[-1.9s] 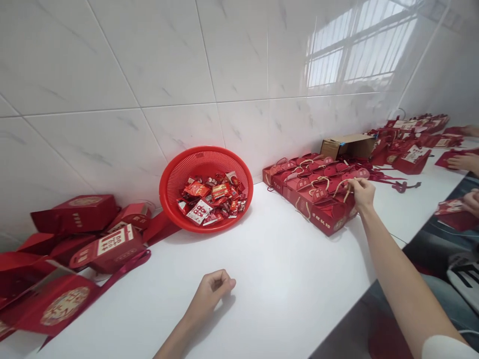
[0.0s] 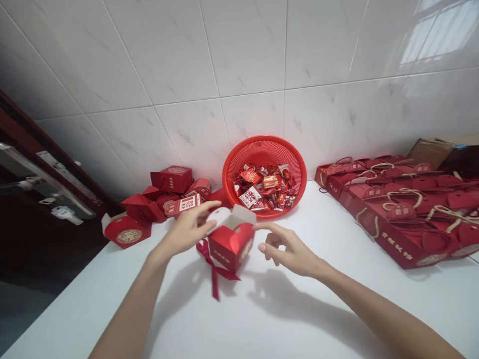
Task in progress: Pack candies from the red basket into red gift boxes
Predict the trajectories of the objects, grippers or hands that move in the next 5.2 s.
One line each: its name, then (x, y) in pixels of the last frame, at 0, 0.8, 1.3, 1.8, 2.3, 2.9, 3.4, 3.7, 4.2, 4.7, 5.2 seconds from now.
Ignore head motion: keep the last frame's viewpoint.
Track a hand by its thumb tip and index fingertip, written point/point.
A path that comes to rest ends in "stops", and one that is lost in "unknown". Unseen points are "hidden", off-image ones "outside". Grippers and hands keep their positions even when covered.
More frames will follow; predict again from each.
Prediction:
red gift box with white lining: (231, 244) (274, 237) (275, 240) (277, 240) (275, 246) (271, 250) (270, 249) (271, 250) (269, 249) stops
dark red ribbon: (213, 267) (239, 278) (265, 309) (436, 194) outside outside outside outside outside hidden hidden
left hand: (218, 219)/(220, 204) (254, 239)/(256, 236) (266, 228)/(265, 221) (266, 224)/(266, 218) (257, 226)/(270, 225) (264, 228)/(258, 235) (262, 232)/(253, 235) (258, 248)/(263, 229) (261, 269)/(256, 218) (250, 190)/(250, 186) (251, 169)/(250, 164)
right hand: (259, 245)/(253, 233) (268, 280)/(266, 279) (292, 301)/(282, 303) (436, 177)/(441, 175) (281, 240)/(276, 232) (292, 256)/(284, 240) (289, 255)/(280, 232) (290, 256)/(281, 231) (291, 253)/(282, 229) (288, 190)/(282, 190) (278, 177)/(279, 178)

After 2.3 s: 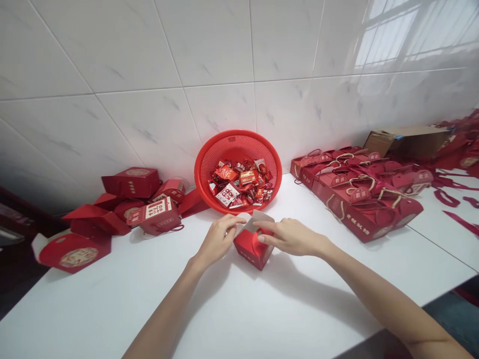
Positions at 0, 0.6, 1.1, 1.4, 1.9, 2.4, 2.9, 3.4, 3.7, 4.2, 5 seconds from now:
orange-red snack packets: (227, 174) (227, 174) (227, 174) (227, 174) (227, 174) (227, 174) (225, 169) (253, 172) (281, 159) (279, 159) (263, 170)
left hand: (235, 226)/(248, 222) (242, 227)/(236, 235) (240, 231)/(231, 235) (236, 248)/(242, 227) (241, 268)/(234, 218) (225, 189)/(226, 184) (225, 167)/(225, 162) (243, 171)/(242, 166) (248, 193)/(257, 192) (253, 194)/(263, 195) (258, 179)/(258, 172)
right hand: (259, 236)/(254, 229) (270, 250)/(263, 235) (268, 250)/(259, 228) (268, 250)/(260, 227) (269, 248)/(260, 225) (262, 185)/(258, 186) (253, 173)/(254, 175) (254, 174)/(254, 168) (278, 158)/(279, 157) (277, 159)/(278, 158) (258, 172)/(262, 169)

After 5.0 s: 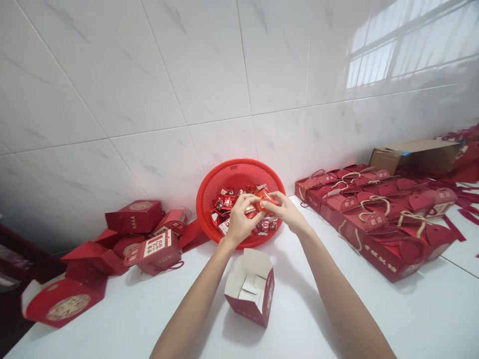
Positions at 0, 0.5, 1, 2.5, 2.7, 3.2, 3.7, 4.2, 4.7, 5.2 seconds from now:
red gift box with white lining: (251, 290) (251, 290) (251, 290) (251, 290) (251, 290) (251, 290) (251, 290) (251, 290) (251, 290) (268, 315)
orange-red snack packets: (266, 199) (268, 203) (281, 194) (266, 212) (261, 235) (270, 217) (281, 203) (280, 204) (276, 209) (264, 225)
dark red candy with white heart label: hidden hidden hidden (252, 219) (245, 244) (253, 257) (259, 266) (260, 263) (262, 293) (271, 325)
left hand: (261, 210)/(261, 203) (258, 208)/(259, 205) (227, 195)/(231, 187) (238, 226)/(240, 233) (236, 244)/(231, 262) (234, 242)/(233, 246) (253, 279)/(261, 270) (256, 272)/(263, 265) (264, 299)/(270, 272) (247, 285)/(261, 278)
right hand: (261, 202)/(266, 198) (263, 212)/(264, 199) (279, 200)/(281, 188) (259, 225)/(253, 207) (258, 250)/(245, 229) (267, 231)/(259, 215) (278, 213)/(272, 197) (277, 214)/(272, 197) (272, 218)/(268, 202) (268, 226)/(265, 215)

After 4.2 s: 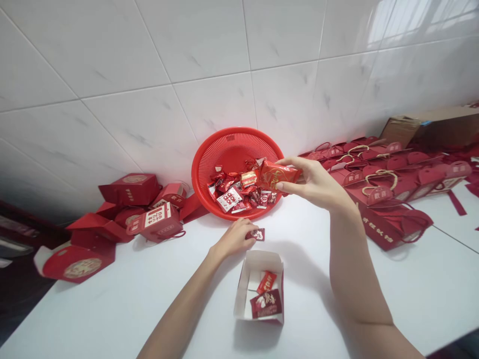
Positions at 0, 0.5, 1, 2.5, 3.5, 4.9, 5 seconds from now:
red gift box with white lining: (260, 290) (260, 290) (262, 279) (258, 253) (258, 258) (265, 253) (265, 253)
orange-red snack packets: (279, 176) (275, 180) (261, 197) (259, 244) hidden hidden hidden
dark red candy with white heart label: (257, 234) (257, 261) (265, 287) hidden hidden hidden hidden
left hand: (253, 241)/(260, 236) (259, 266)/(266, 242) (243, 253)/(257, 247) (238, 248)/(252, 225) (253, 238)/(260, 227) (260, 236)/(263, 234) (259, 233)/(263, 235)
right hand: (275, 186)/(270, 169) (270, 190)/(266, 174) (265, 198)/(262, 187) (263, 237)/(266, 244) (269, 242)/(262, 219) (268, 260)/(265, 230) (267, 268)/(263, 232)

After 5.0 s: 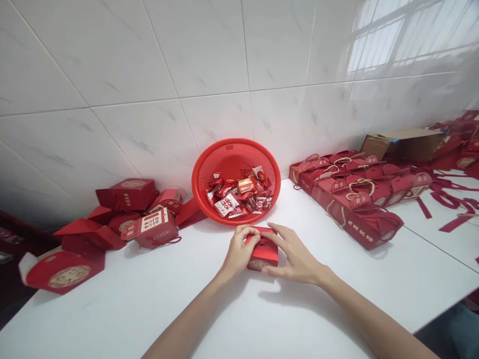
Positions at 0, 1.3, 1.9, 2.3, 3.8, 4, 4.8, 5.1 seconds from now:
red gift box with white lining: (262, 251) (427, 230) (410, 215) stops
red gift box with white lining: (63, 270) (63, 270) (63, 270) (63, 270) (97, 273) (184, 275) (249, 269) (253, 265)
left hand: (256, 235)/(259, 236) (282, 294)/(287, 276) (282, 294)/(287, 278) (284, 300)/(288, 280) (85, 232)/(85, 243) (184, 231)/(181, 232) (243, 268)/(242, 235) (247, 269)/(243, 238)
right hand: (264, 267)/(260, 233) (436, 224)/(440, 214) unknown

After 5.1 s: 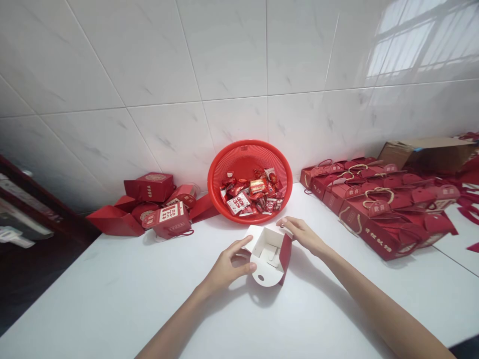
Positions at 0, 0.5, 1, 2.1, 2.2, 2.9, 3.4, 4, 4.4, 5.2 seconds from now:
red gift box with white lining: (269, 256) (275, 256) (273, 251) (280, 247) stops
white and red candy packet: (238, 203) (238, 203) (238, 203) (238, 203) (238, 203) (238, 203) (240, 221) (243, 247) (243, 243) (242, 243)
small red wrapped candy: hidden hidden hidden (230, 181) (228, 180) (252, 251) (254, 250) (256, 231) (251, 214) (262, 204)
dark red wrapped candies: hidden hidden hidden hidden hidden (274, 194) (275, 198) (269, 201) (268, 216) (274, 204)
left hand: (257, 265)/(253, 236) (261, 266)/(256, 236) (258, 262)/(253, 238) (224, 185)/(229, 182) (223, 181)/(226, 176) (250, 209)/(252, 209) (251, 245)/(257, 244) (260, 228)/(263, 231) (251, 209)/(250, 198) (239, 249)/(243, 242)
right hand: (279, 218)/(276, 228) (286, 244)/(273, 227) (293, 267)/(273, 227) (297, 226)/(292, 227) (297, 222)/(293, 223) (271, 188)/(272, 193) (271, 190)/(271, 192) (267, 196)/(263, 197) (260, 210)/(260, 208) (267, 200)/(269, 199)

